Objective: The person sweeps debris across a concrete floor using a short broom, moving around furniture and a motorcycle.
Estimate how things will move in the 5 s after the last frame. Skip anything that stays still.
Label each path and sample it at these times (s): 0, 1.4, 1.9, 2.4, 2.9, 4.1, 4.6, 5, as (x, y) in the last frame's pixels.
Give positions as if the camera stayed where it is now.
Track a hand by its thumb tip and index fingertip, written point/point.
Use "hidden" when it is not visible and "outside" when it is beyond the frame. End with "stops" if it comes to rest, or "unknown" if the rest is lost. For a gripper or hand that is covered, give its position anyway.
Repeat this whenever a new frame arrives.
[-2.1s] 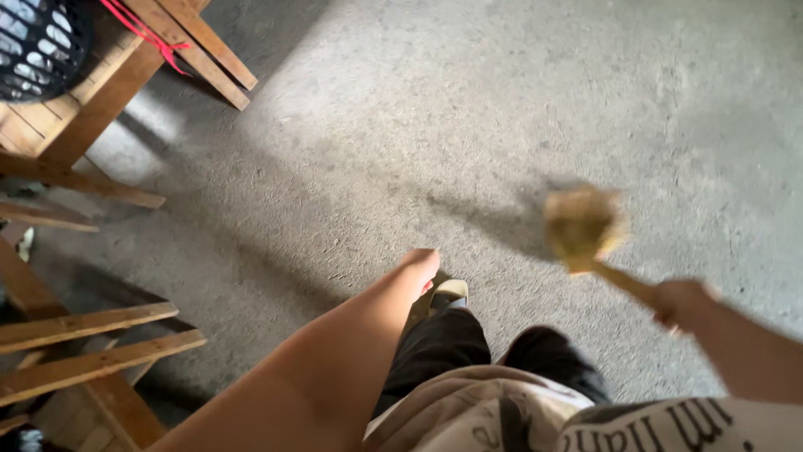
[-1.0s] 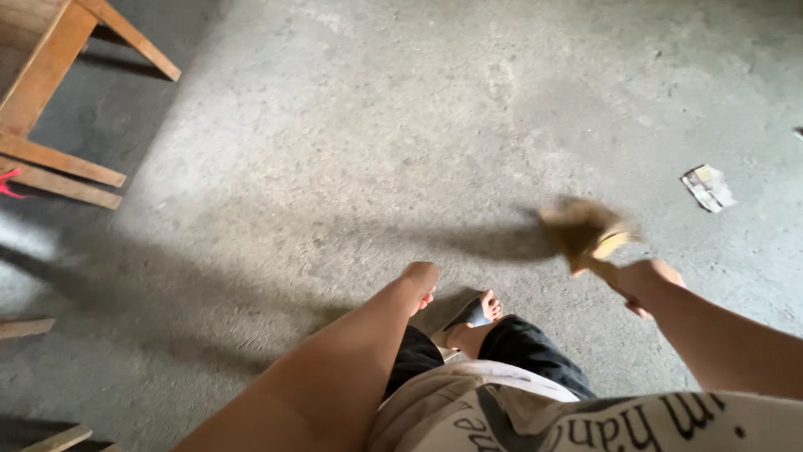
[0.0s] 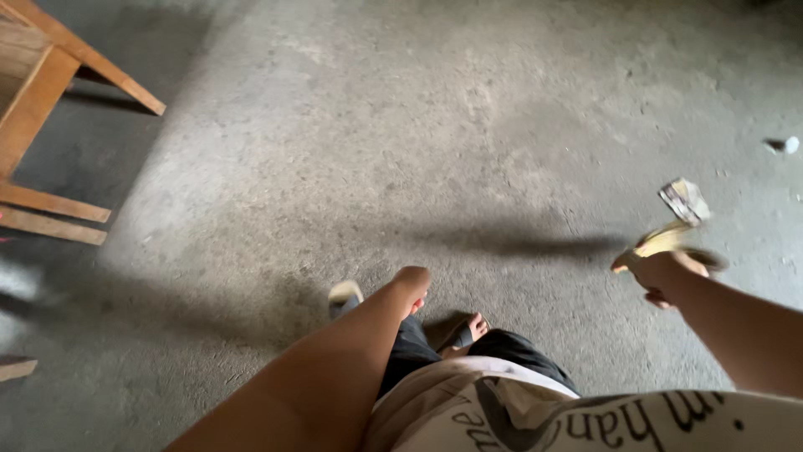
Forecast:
short straw broom: (655, 247) (389, 175) (331, 219) (594, 186) (459, 219) (401, 141) (494, 65) (402, 86)
left hand: (422, 280)/(425, 289) (298, 237)/(303, 247) (326, 227)/(332, 236) (405, 209)/(408, 218) (460, 191)/(464, 206) (348, 135)/(351, 145) (364, 139)/(365, 147) (419, 124)/(404, 138)
right hand: (609, 266)/(643, 281) (348, 196)/(349, 206) (391, 222)/(385, 228) (581, 221)/(598, 225) (522, 240)/(517, 245) (462, 155)/(453, 160) (470, 107)/(473, 112) (441, 107)/(441, 115)

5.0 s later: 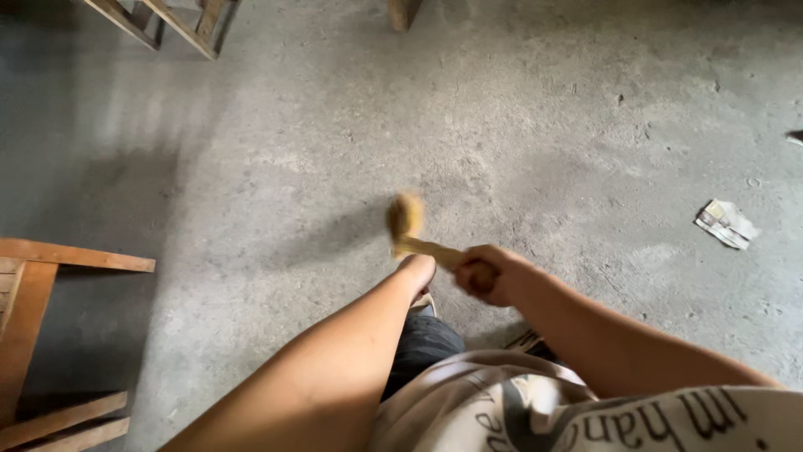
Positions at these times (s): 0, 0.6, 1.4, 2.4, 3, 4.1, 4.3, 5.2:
short straw broom: (412, 244) (711, 204) (798, 223) (422, 216) (387, 134) (438, 160) (539, 192) (578, 174)
flat scrap of white paper: (726, 223) (726, 223) (775, 216) hidden hidden hidden hidden hidden
left hand: (437, 266)/(425, 282) (529, 267)/(532, 278) (529, 265)/(532, 276) (356, 247)/(358, 256) (386, 222)/(387, 228) (470, 199)/(465, 213) (493, 190)/(489, 207) (542, 154)/(530, 170)
right hand: (461, 256)/(464, 266) (689, 263)/(696, 268) (778, 236)/(785, 240) (489, 213)/(484, 220) (412, 167)/(414, 172) (493, 192)/(500, 197) (611, 206)/(603, 214) (663, 191)/(664, 197)

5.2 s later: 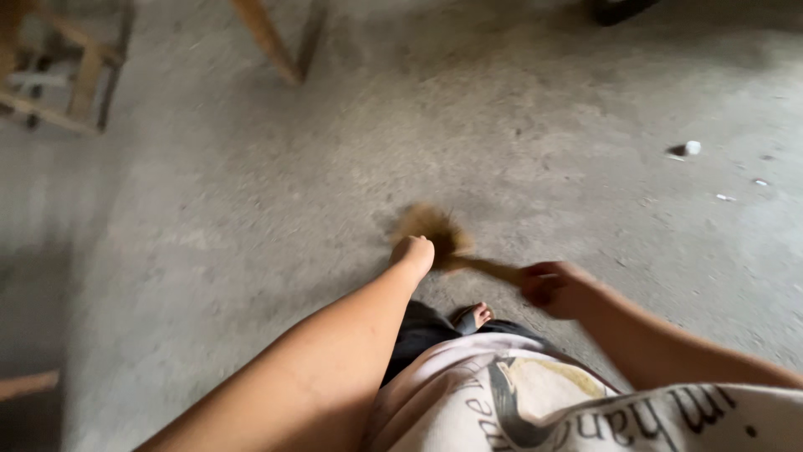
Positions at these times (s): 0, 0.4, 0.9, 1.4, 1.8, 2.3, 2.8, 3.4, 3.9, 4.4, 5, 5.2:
short straw broom: (457, 259) (556, 179) (315, 219) (445, 171) (199, 226) (493, 172) (297, 181) (564, 127) (539, 193) (638, 119) (621, 157) (603, 89)
left hand: (423, 239)/(418, 252) (392, 246)/(392, 263) (311, 237)/(319, 245) (313, 230)/(320, 241) (297, 252)/(302, 261) (291, 252)/(298, 260) (362, 208)/(363, 220) (452, 196)/(451, 207) (501, 190)/(500, 198) (551, 178)/(548, 184) (513, 163)/(510, 170) (484, 149)/(481, 155)
right hand: (534, 272)/(535, 279) (522, 214)/(537, 219) (366, 225)/(364, 234) (446, 211)/(455, 211) (267, 240)/(270, 244) (477, 193)/(475, 191) (360, 193)/(365, 201) (552, 174)/(574, 175) (618, 195)/(614, 204) (671, 169)/(684, 175) (649, 175)/(647, 178) (573, 131)/(587, 137)

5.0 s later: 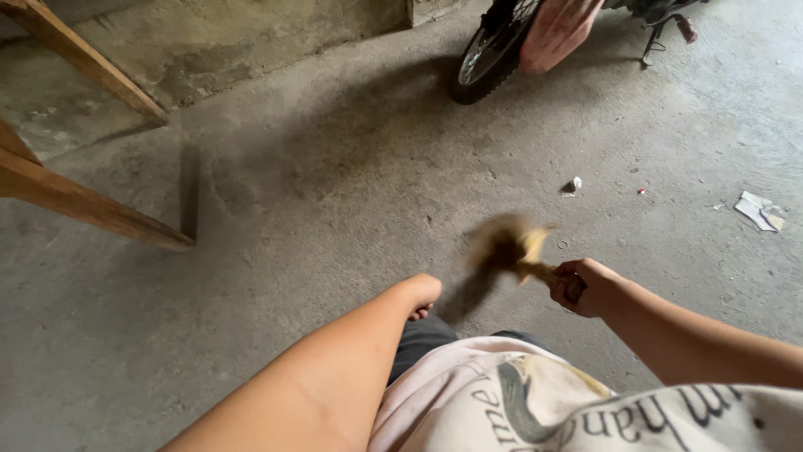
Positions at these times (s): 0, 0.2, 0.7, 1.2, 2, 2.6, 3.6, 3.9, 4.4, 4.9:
short straw broom: (524, 262) (482, 228) (381, 282) (480, 255) outside outside outside outside outside outside
left hand: (431, 292)/(432, 303) (399, 289)/(398, 298) (360, 274)/(360, 283) (403, 293)/(402, 300) (518, 439)/(507, 446) (554, 398)/(542, 390) (597, 437)/(587, 429) outside outside outside
right hand: (555, 273)/(555, 279) (473, 273)/(488, 278) (450, 289)/(453, 298) (501, 333)/(499, 345) outside outside outside outside outside outside

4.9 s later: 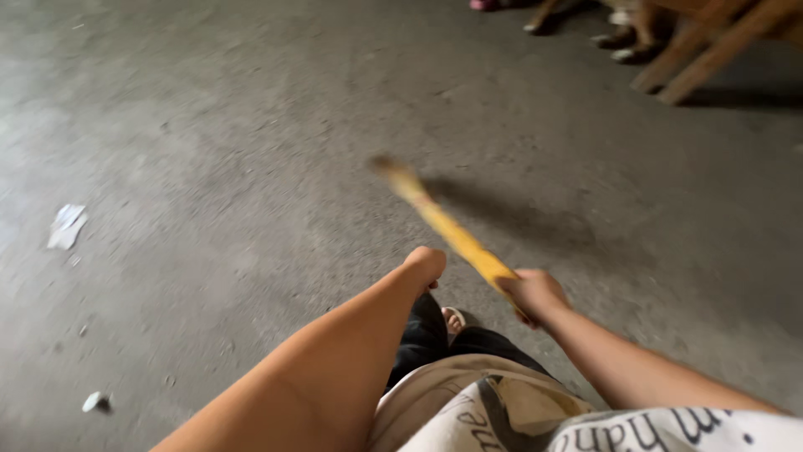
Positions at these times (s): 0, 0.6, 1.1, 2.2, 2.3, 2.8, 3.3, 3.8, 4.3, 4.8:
short straw broom: (445, 226) (474, 229) (532, 182) (589, 149) (632, 179) (476, 136) (744, 186) (529, 146) (724, 145) (554, 91)
left hand: (437, 266)/(437, 277) (423, 248)/(420, 258) (439, 212)/(437, 222) (494, 183)/(495, 190) (491, 186)/(490, 194) (507, 185)/(508, 191) (572, 181)/(572, 189) (558, 184)/(560, 190) (593, 156)/(597, 163) (546, 129)/(550, 135)
right hand: (497, 278)/(501, 290) (486, 262)/(492, 271) (557, 248)/(559, 259) (612, 196)/(613, 226) (641, 201)/(640, 221) (554, 153)/(562, 172) (782, 204)/(772, 215) (593, 143)/(603, 163) (759, 164)/(753, 177) (594, 106)/(599, 116)

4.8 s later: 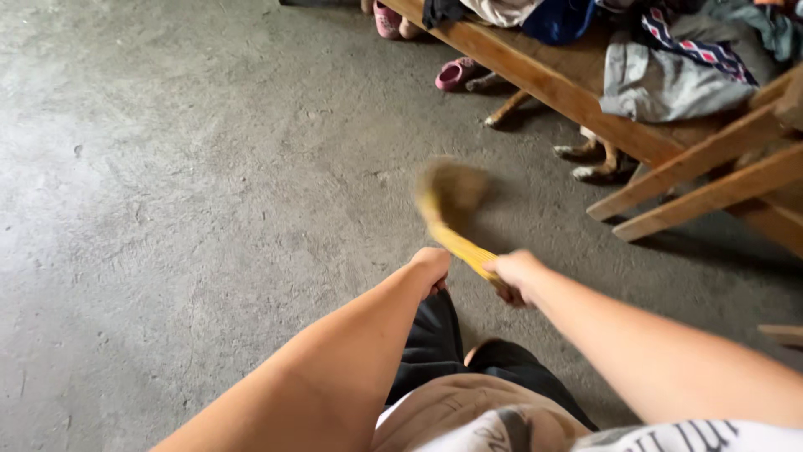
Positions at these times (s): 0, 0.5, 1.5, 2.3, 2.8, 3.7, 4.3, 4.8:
short straw broom: (448, 235) (568, 198) (575, 191) (533, 142) (523, 113) (573, 181) (556, 198) (412, 212)
small pink clog: (455, 73) (455, 73) (455, 73) (455, 73) (453, 65) (203, 43) stops
left hand: (443, 266)/(445, 275) (457, 248)/(455, 255) (485, 220)/(483, 237) (461, 204)/(465, 219) (460, 195)/(458, 204) (462, 224)/(464, 235) (465, 234)/(468, 251) (441, 263)/(434, 276)
right hand: (487, 264)/(491, 276) (565, 238)/(571, 245) (559, 184)/(563, 186) (514, 180)/(521, 183) (531, 150)/(535, 153) (562, 222)/(567, 225) (583, 254)/(585, 259) (460, 229)/(472, 245)

